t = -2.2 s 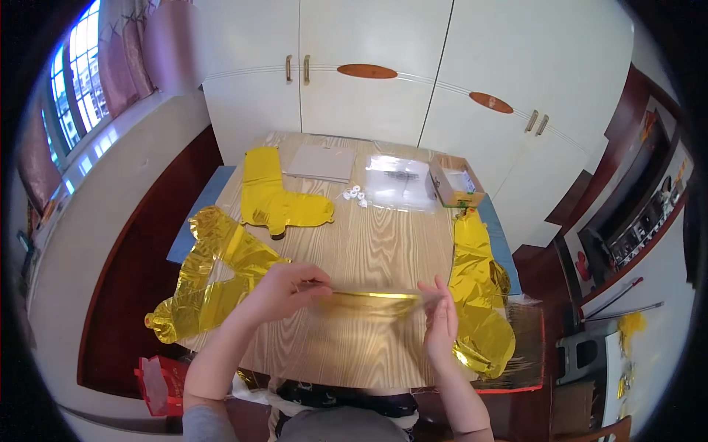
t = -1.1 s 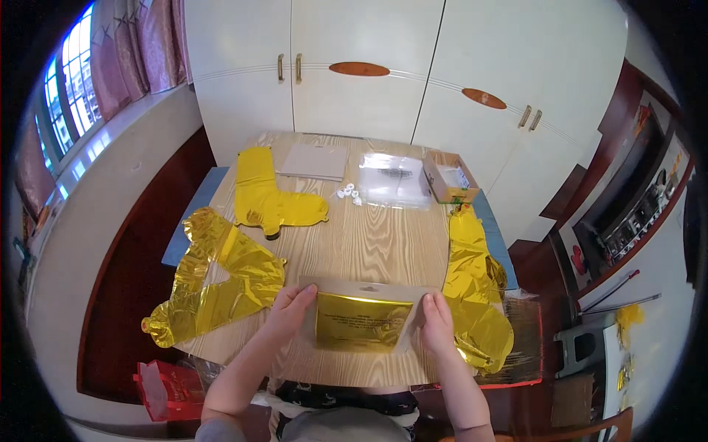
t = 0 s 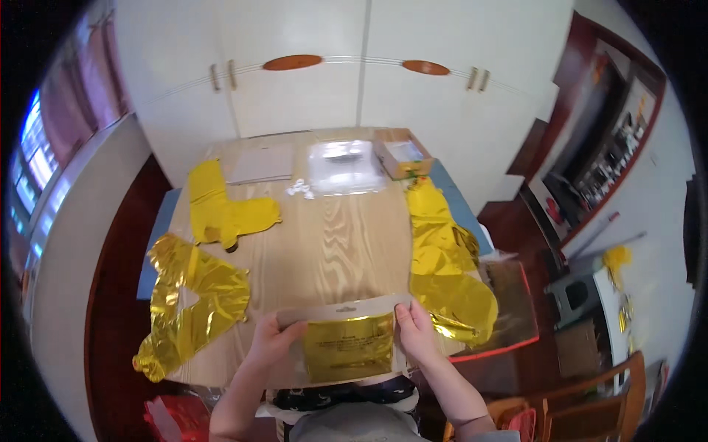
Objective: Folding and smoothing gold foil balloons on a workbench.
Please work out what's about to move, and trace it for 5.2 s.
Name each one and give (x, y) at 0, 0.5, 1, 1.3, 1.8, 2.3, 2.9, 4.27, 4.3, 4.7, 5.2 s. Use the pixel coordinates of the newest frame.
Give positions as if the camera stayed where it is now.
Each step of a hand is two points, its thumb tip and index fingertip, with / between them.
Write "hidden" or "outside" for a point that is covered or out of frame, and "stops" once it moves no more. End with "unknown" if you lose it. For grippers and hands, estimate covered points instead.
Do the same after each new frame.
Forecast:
clear packet with folded gold balloon: (348, 345) (455, 384) (510, 325) (502, 328) (504, 333) (504, 332) (503, 335) hidden hidden hidden hidden
thin clear plastic strip: hidden (435, 384) hidden hidden hidden hidden hidden (280, 410) (273, 411) hidden hidden
left hand: (307, 324)/(308, 314) (410, 409)/(430, 394) (390, 402)/(401, 393) (385, 403)/(395, 396) (380, 405)/(389, 398) outside outside (273, 414)/(278, 416) (262, 415)/(266, 416) (212, 414)/(210, 415) (176, 413)/(170, 410)
right hand: (396, 306)/(388, 302) (455, 407)/(449, 398) (520, 332)/(518, 327) (509, 331)/(507, 326) (511, 338)/(509, 332) (513, 333)/(512, 329) (511, 340)/(509, 336) (284, 388)/(288, 398) (276, 388)/(278, 395) (237, 318)/(221, 298) (241, 312)/(230, 299)

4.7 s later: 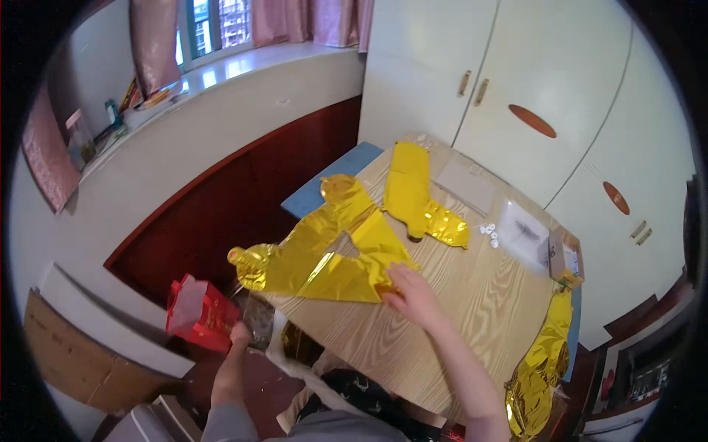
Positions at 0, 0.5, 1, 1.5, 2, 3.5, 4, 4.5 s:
gold foil letter A balloon: (337, 250) (337, 250) (340, 244) (295, 204) (252, 127) (443, 327) (443, 325) (433, 314)
large gold foil letter balloon: (542, 370) (542, 370) (542, 370) (542, 370) (542, 370) (547, 374) (538, 374) (562, 370)
left hand: (247, 328)/(244, 327) (225, 306)/(220, 299) (366, 268)/(365, 259) (245, 162)/(240, 165) (239, 137)/(234, 131) (425, 351)/(447, 322) (458, 353)/(477, 330) (532, 382)/(548, 357)
right hand: (387, 297)/(389, 272) (389, 293)/(387, 277) (386, 260)/(389, 245) (380, 286)/(388, 261) (382, 284)/(393, 258) (517, 383)/(533, 362) (536, 376)/(530, 376) (590, 366)/(583, 358)

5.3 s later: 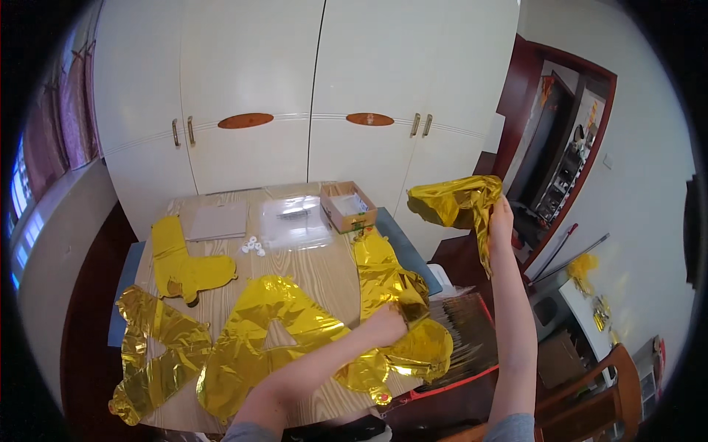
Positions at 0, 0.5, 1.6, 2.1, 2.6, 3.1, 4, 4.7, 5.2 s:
large gold foil letter balloon: (465, 204) (316, 302) (286, 331) (288, 332) (270, 327) stops
left hand: (389, 335)/(388, 333) (285, 320)/(287, 311) unknown
right hand: (498, 191)/(487, 187) (329, 351)/(322, 346) (315, 341)/(319, 315) (316, 347)/(313, 326) (321, 406)/(280, 377) (395, 411)/(359, 437) (231, 278)/(233, 277) (237, 284)/(239, 280) (219, 263)/(222, 260)

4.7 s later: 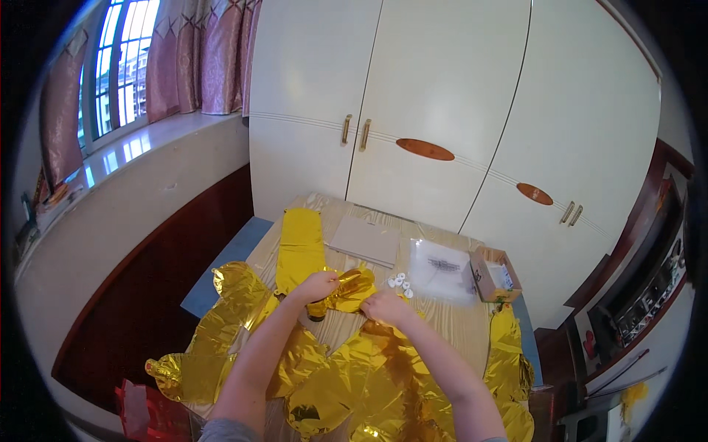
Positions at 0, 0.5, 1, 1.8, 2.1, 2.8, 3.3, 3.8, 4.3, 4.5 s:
small gold foil letter L balloon: (316, 278) (317, 278) (326, 265) (355, 264) (386, 412) (422, 430) (413, 431) stops
left hand: (339, 283)/(336, 283) (348, 292)/(340, 286) (328, 259)/(329, 257) (345, 286)/(347, 280) outside/(410, 440) outside (387, 406)/(399, 371) unknown
right hand: (368, 313)/(371, 309) (361, 286)/(364, 284) (345, 310)/(343, 302) (370, 295)/(349, 300) (410, 362)/(393, 362) (428, 413)/(429, 390) (426, 398)/(425, 383) stops

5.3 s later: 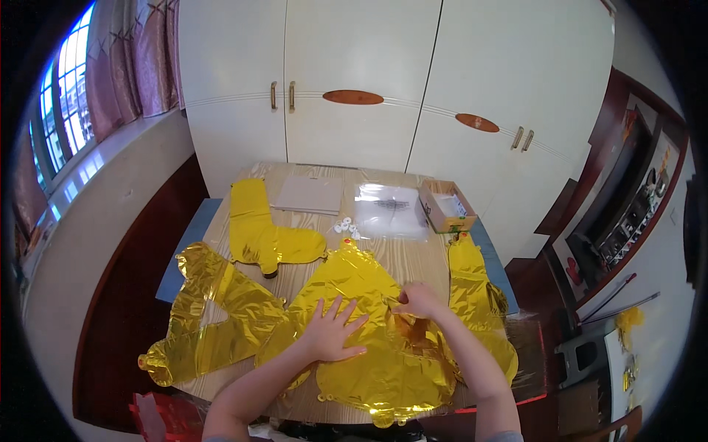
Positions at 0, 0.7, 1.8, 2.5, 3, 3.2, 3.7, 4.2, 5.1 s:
gold foil letter A balloon: (334, 323) (334, 322) (337, 320) (349, 321) stops
large gold foil letter balloon: (363, 315) (363, 315) (363, 315) (363, 315) (363, 315) (383, 323) (375, 326) (362, 321) (360, 326)
small gold foil letter L balloon: (379, 371) (379, 371) (379, 371) (379, 371) (379, 371) (386, 375) (384, 379) (362, 371) (373, 383)
left hand: (365, 350)/(364, 315) (365, 351)/(366, 315) (367, 334)/(363, 312) (374, 351)/(387, 327) (375, 360)/(390, 331) unknown
right hand: (394, 312)/(403, 299) (401, 335)/(389, 320) unknown

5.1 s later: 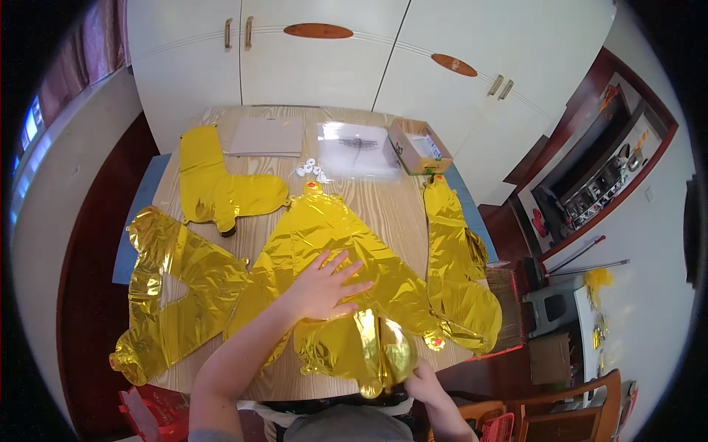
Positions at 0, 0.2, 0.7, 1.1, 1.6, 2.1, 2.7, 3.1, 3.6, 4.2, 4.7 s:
gold foil letter A balloon: (320, 278) (320, 278) (320, 278) (320, 278) (320, 278) (320, 278) (320, 278) (316, 279) (320, 279) (310, 279) (304, 281)
small gold foil letter L balloon: (354, 346) (352, 346) (341, 348) (339, 349) (340, 349) (341, 349) (344, 357) stops
left hand: (356, 306)/(370, 283) (355, 303)/(370, 282) (359, 311)/(371, 282) (355, 325)/(371, 283) (354, 327)/(369, 282) (353, 327)/(369, 283) (353, 326)/(369, 282) (351, 326)/(367, 282) (353, 325)/(358, 269) (340, 296)/(351, 263) (336, 293)/(341, 263)
right hand: (397, 368)/(388, 355) (386, 369)/(383, 349) (366, 365)/(366, 338) (363, 365)/(365, 337) (367, 367)/(365, 329) (372, 386)/(362, 318) (391, 361)/(388, 343) (390, 286)/(404, 269) (416, 306)/(419, 303) (380, 270)/(375, 255) (358, 286)/(355, 260)

